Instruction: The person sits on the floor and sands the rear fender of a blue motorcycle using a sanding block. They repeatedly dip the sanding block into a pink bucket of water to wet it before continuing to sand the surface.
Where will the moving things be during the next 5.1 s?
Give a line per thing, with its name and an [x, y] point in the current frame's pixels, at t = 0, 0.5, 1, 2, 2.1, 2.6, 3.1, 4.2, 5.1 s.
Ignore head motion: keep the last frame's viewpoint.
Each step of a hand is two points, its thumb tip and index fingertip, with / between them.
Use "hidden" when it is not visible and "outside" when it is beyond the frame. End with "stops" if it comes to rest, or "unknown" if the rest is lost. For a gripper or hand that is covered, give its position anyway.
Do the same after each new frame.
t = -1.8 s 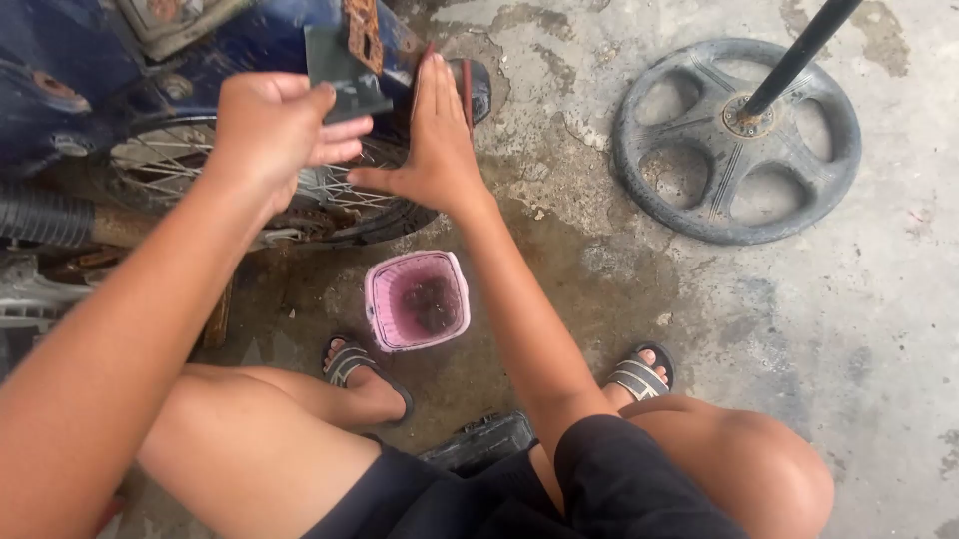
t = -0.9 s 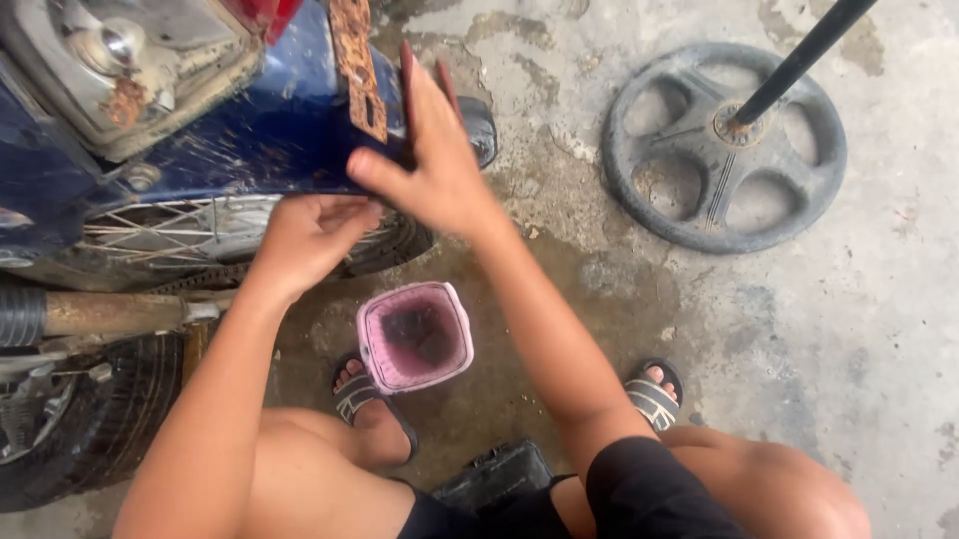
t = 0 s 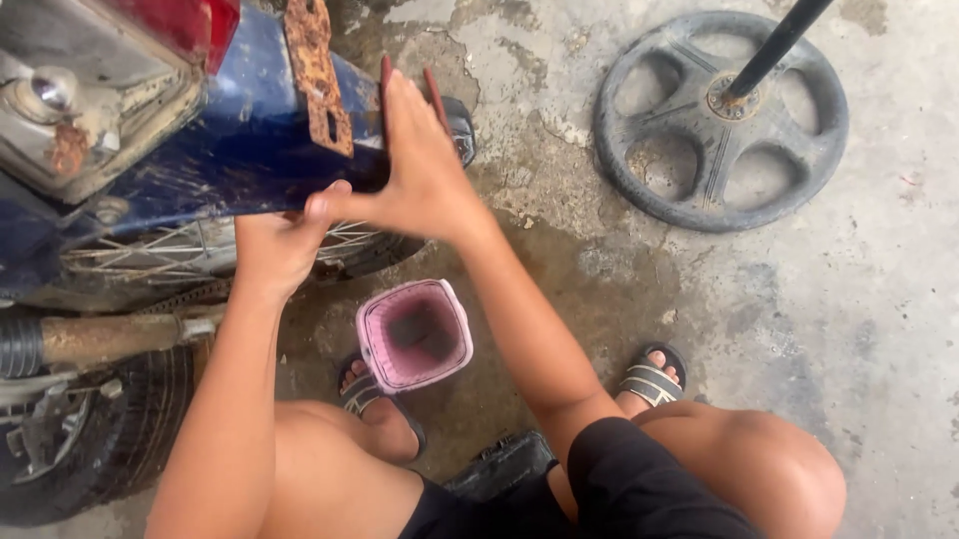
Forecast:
red folded sandpaper: [390, 96] [389, 97] [384, 97] [379, 118] [383, 97] [369, 89] [366, 85] [343, 81] [346, 93]
left hand: [341, 188]/[324, 161] [340, 187]/[328, 170] [335, 192]/[316, 148] [344, 187]/[327, 158] [347, 191]/[330, 151] [344, 186]/[333, 157] [345, 191]/[333, 161] [340, 184]/[318, 139] [339, 182]/[314, 143]
right hand: [311, 214]/[390, 55] [318, 198]/[382, 51] [317, 198]/[376, 51] [301, 242]/[381, 78] [316, 198]/[375, 58] [305, 213]/[359, 50] [315, 213]/[363, 54] [296, 263]/[342, 57] [288, 292]/[351, 85]

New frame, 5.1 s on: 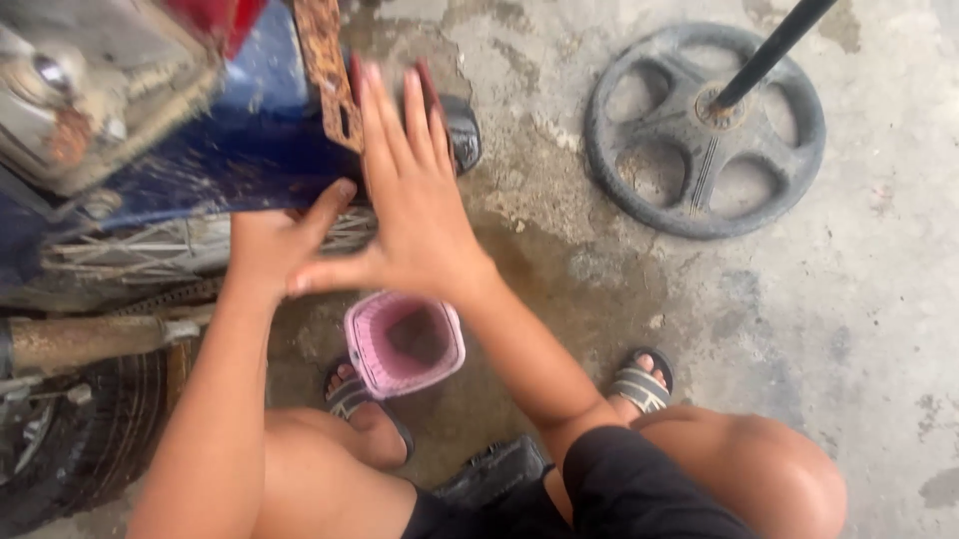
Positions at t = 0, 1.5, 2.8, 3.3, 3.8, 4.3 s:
red folded sandpaper: [360, 90] [367, 97] [374, 98] [383, 90] [469, 77] [447, 103]
left hand: [343, 182]/[318, 140] [343, 185]/[327, 142] [349, 191]/[333, 150] [346, 189]/[326, 155] [345, 199]/[334, 186] [346, 198]/[330, 177]
right hand: [289, 294]/[365, 82] [272, 279]/[372, 83] [310, 262]/[377, 83] [335, 226]/[377, 60] [480, 91]/[464, 67] [489, 98]/[431, 51]

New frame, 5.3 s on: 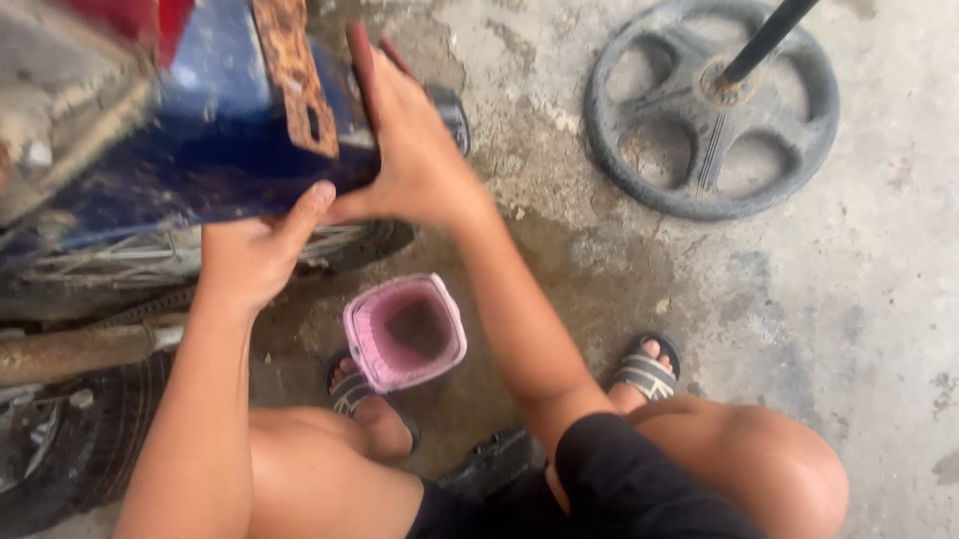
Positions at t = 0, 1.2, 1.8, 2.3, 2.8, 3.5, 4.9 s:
red folded sandpaper: [364, 75] [378, 100] [375, 109] [390, 125] [403, 138] hidden [372, 93]
left hand: [321, 186]/[285, 139] [331, 182]/[312, 139] [327, 184]/[306, 142] [398, 313]/[394, 302] [416, 327]/[414, 321] [412, 330]/[408, 318] [320, 71]/[332, 12]
right hand: [309, 218]/[357, 23] [320, 262]/[375, 49] [375, 205]/[365, 60] [387, 139]/[371, 145] [390, 146]/[371, 115] [383, 125]/[361, 77] [301, 239]/[368, 48]

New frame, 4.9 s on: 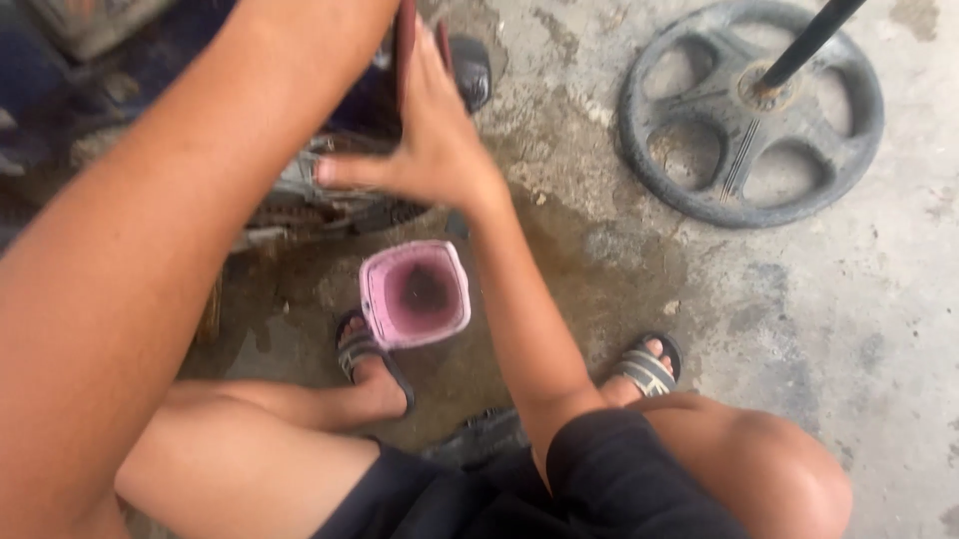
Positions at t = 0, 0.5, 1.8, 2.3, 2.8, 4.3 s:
red folded sandpaper: [406, 48] [420, 56] [417, 37] [426, 49] [426, 51] [414, 34]
dark scouring sponge: hidden [363, 124] [404, 284] hidden hidden [416, 291]
left hand: [357, 5]/outside [327, 154]/[338, 124] [406, 289]/[407, 282] [329, 16]/[333, 32] unknown
right hand: [326, 171]/[408, 8] [358, 176]/[424, 8] [435, 47]/[417, 2] [371, 163]/[425, 16] [348, 168]/[412, 11] [431, 14]/outside

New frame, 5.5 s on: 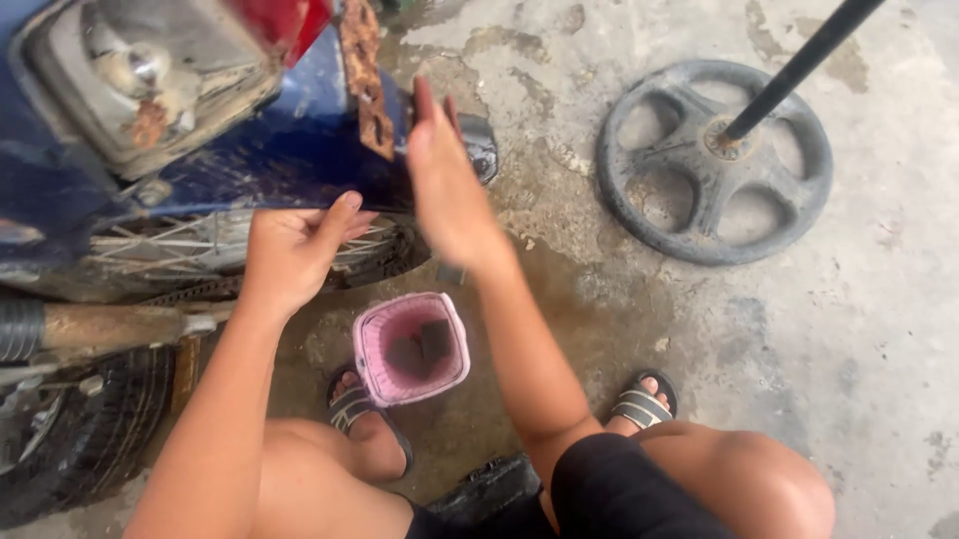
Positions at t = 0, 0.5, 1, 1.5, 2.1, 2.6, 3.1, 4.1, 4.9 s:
red folded sandpaper: [424, 105] [422, 100] [423, 130] [419, 110] [425, 117] [552, 97] [495, 124] [517, 105] [447, 106]
right hand: [422, 124]/[422, 81] [439, 106]/[419, 66] [442, 141]/[415, 83] [434, 134]/[418, 76] [430, 129]/[423, 82] [629, 80]/[605, 82] [596, 104]/[490, 85] [585, 109]/[498, 83] [466, 90]/[442, 59]

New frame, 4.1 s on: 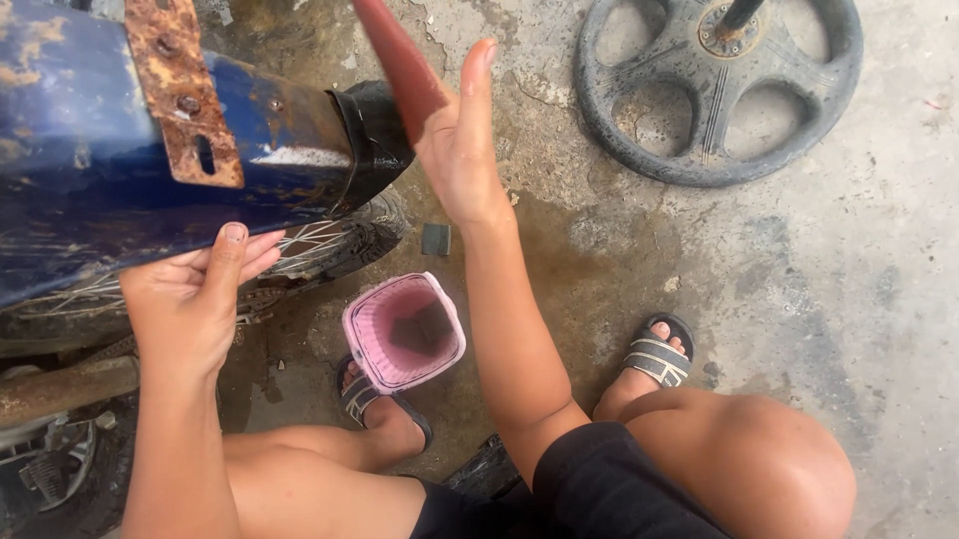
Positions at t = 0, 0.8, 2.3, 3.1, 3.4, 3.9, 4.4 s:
red folded sandpaper: [402, 63] [295, 91] [338, 127] [299, 126] [307, 138] [281, 104] [285, 94]
left hand: [242, 225]/[258, 252] [249, 228]/[279, 254] [243, 228]/[278, 252] [239, 226]/[270, 261] [244, 223]/[276, 248] [241, 227]/[268, 254] [246, 224]/[276, 247]
right hand: [477, 53]/[380, 34] [284, 75]/[287, 24] [419, 113]/[317, 88] [362, 105]/[283, 43] [372, 116]/[272, 65] [325, 85]/[266, 38] [290, 106]/[267, 39]

